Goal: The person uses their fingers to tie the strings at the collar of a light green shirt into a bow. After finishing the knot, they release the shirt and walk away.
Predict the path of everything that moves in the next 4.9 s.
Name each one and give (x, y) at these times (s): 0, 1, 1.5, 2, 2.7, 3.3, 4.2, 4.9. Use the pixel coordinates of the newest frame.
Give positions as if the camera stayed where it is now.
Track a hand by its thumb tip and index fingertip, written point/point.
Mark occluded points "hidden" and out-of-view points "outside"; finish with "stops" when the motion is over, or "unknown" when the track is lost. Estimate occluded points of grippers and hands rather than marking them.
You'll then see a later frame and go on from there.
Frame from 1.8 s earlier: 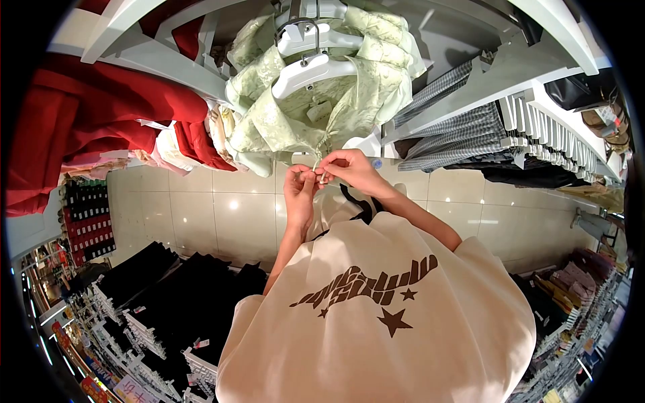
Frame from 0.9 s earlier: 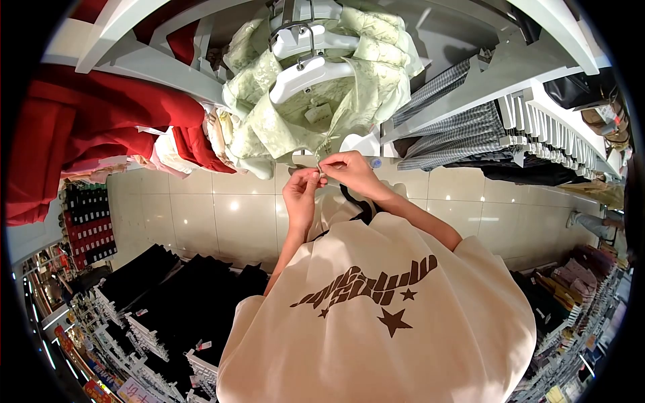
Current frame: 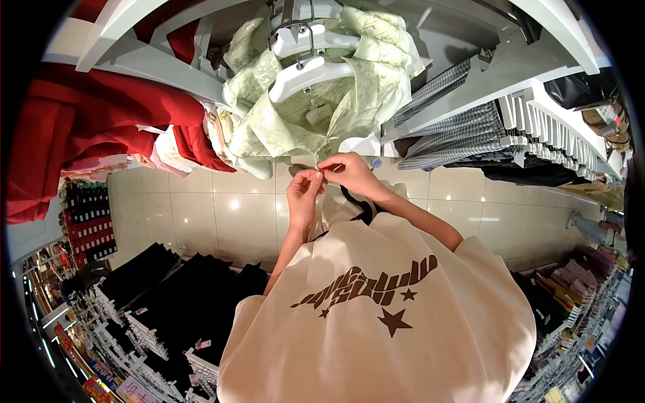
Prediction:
right hand: (325, 173)/(321, 167) (335, 169)/(335, 165) (333, 168)/(328, 164) (335, 169)/(325, 164) (335, 158)/(333, 152) (333, 165)/(333, 160) (325, 184)/(326, 177) (332, 175)/(331, 170)

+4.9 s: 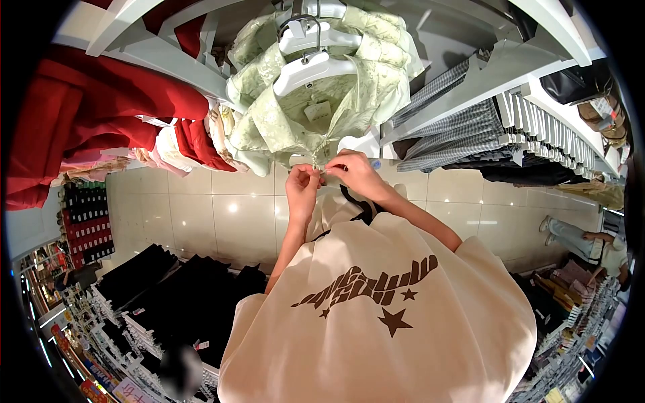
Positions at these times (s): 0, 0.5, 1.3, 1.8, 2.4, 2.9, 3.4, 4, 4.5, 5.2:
left hand: (319, 171)/(317, 170) (323, 174)/(319, 170) (323, 174)/(326, 170) (322, 174)/(327, 172) (323, 171)/(328, 171) (324, 171)/(329, 170) (318, 173)/(314, 164) (310, 134)/(289, 131) (295, 126)/(295, 128) (267, 261)/(267, 262)
right hand: (334, 172)/(332, 167) (327, 169)/(326, 164) (333, 165)/(334, 161) (332, 160)/(334, 155) (332, 156)/(333, 152) (333, 161)/(332, 157) (340, 187)/(340, 177) (381, 117)/(381, 97) (386, 123)/(386, 104) (307, 211)/(312, 207)

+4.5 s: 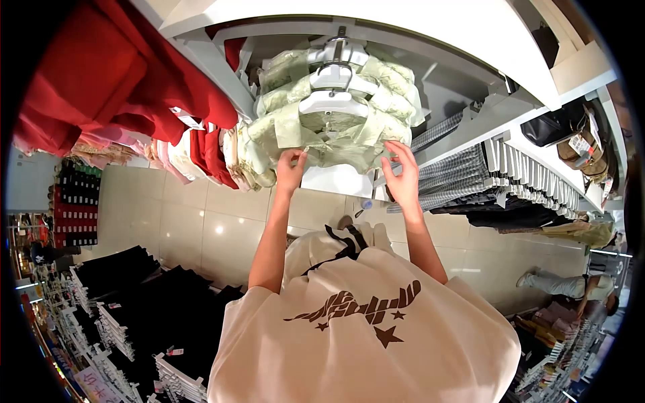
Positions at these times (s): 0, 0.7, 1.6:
left hand: (306, 153)/(305, 155) (253, 281)/(252, 282) (224, 284)/(227, 285)
right hand: (387, 159)/(390, 143) (303, 234)/(308, 231) (206, 225)/(219, 227)

